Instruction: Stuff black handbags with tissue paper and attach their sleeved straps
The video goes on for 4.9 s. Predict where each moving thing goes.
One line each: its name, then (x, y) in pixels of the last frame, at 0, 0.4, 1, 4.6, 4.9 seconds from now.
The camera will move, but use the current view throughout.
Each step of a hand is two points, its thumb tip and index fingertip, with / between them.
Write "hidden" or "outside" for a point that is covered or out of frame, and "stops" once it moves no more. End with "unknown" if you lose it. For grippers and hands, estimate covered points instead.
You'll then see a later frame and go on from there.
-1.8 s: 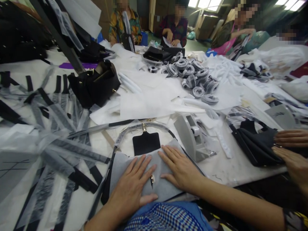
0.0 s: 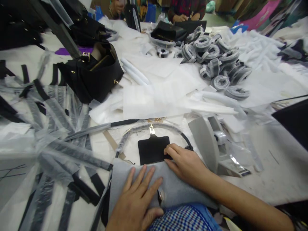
black handbag: (156, 180) (161, 186) (157, 198) (160, 192) (161, 196)
large translucent tissue sheet: (159, 187) (165, 195) (157, 206) (153, 200) (152, 201)
folded white foam pad: hidden hidden hidden (191, 102) (151, 191)
left hand: (160, 208)/(161, 180) (160, 212)/(165, 184) (163, 222)/(156, 193) (150, 222)/(168, 213) (152, 226)/(167, 211)
right hand: (168, 160)/(164, 155) (157, 139)/(157, 133) (170, 201)/(158, 204) (206, 101)/(203, 96) (181, 189)/(169, 176)

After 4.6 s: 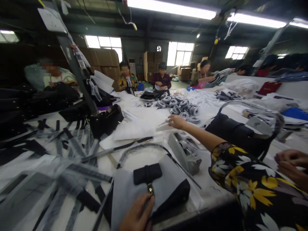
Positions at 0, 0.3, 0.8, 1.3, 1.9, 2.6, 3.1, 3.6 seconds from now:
black handbag: (149, 186) (150, 188) (147, 190) (150, 192) (149, 191) (149, 190) (150, 190) (142, 177)
large translucent tissue sheet: (144, 194) (143, 194) (125, 188) (124, 194) (127, 193) (126, 195) (127, 194) (120, 193)
folded white foam pad: (163, 126) (139, 168) (148, 190) (150, 191) (152, 191) (151, 192) (151, 191) (138, 162)
left hand: (143, 217)/(155, 200) (144, 218)/(155, 199) (148, 217)/(153, 203) (157, 221)/(158, 200) (159, 214)/(162, 192) (160, 213)/(162, 193) (161, 215)/(162, 192) (134, 196)/(132, 176)
right hand: (169, 124)/(168, 122) (154, 162)/(148, 158) (158, 217)/(147, 191) (156, 219)/(148, 189) (185, 217)/(185, 224) outside outside/(181, 218) (183, 193)/(177, 185)

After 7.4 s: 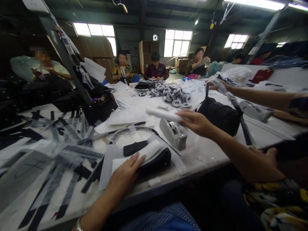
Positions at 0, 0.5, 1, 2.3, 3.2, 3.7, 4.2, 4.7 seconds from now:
black handbag: (137, 157) (136, 159) (137, 159) (137, 159) (133, 163) stops
large translucent tissue sheet: (112, 159) (112, 160) (111, 163) (110, 166) (105, 172) (105, 175) stops
folded white foam pad: (138, 156) (143, 154) (139, 158) (136, 162) (135, 166) stops
translucent wrapping strip: (165, 115) (168, 165) (169, 160) (154, 148) (145, 135) (156, 167) (158, 172) (160, 161)
left hand: (133, 170)/(144, 157) (139, 168)/(145, 155) (140, 175)/(145, 158) (142, 171)/(152, 159) (136, 178)/(149, 163) (139, 177)/(146, 163) (141, 176)/(151, 164) (153, 177)/(152, 163)
right hand: (179, 121)/(174, 117) (146, 182)/(142, 180) (145, 183)/(144, 183) (149, 146)/(146, 144) (145, 132)/(143, 132) (162, 170)/(152, 169) (169, 176)/(156, 171) (159, 170)/(152, 165)

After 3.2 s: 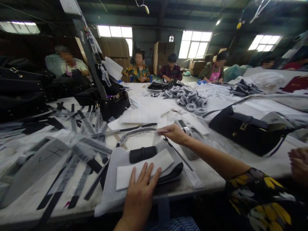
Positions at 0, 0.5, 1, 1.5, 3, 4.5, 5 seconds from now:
translucent wrapping strip: (158, 138) (168, 174) (171, 181) (172, 169) (165, 165) (164, 166) (164, 164)
left hand: (145, 182)/(161, 169) (148, 181)/(157, 168) (151, 181)/(163, 170) (164, 184)/(163, 169) (158, 179)/(162, 170) (158, 181)/(162, 175) (155, 183)/(165, 171)
right hand: (158, 135)/(156, 134) (175, 180)/(164, 176) (184, 189)/(169, 180) (170, 178)/(163, 172) (162, 148)/(157, 149) (164, 164)/(160, 164) (162, 158)/(162, 153)

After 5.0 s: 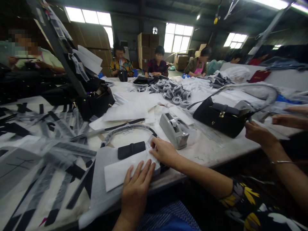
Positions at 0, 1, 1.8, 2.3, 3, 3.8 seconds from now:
right hand: (151, 152)/(151, 147) (189, 122)/(186, 128) (160, 158)/(161, 159) (149, 159)/(150, 154) (146, 147)/(149, 141) (143, 152)/(140, 143)

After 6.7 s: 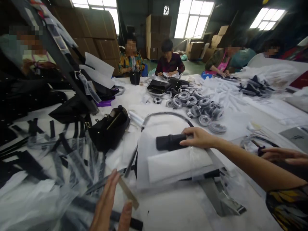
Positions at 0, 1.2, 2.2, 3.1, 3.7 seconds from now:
black handbag: (173, 154) (157, 219) (157, 224) (157, 226) (158, 229)
large translucent tissue sheet: (149, 157) (129, 224) outside outside outside
folded white foam pad: (179, 162) (160, 226) (161, 223) stops
translucent wrapping strip: (196, 160) (179, 220) (181, 223) (175, 213) (178, 215)
translucent wrapping strip: outside outside outside (200, 197) (201, 205)
left hand: (120, 195)/(112, 172) outside outside outside outside
right hand: (181, 143)/(184, 141) outside outside outside/(202, 226) (214, 220)/(207, 215)

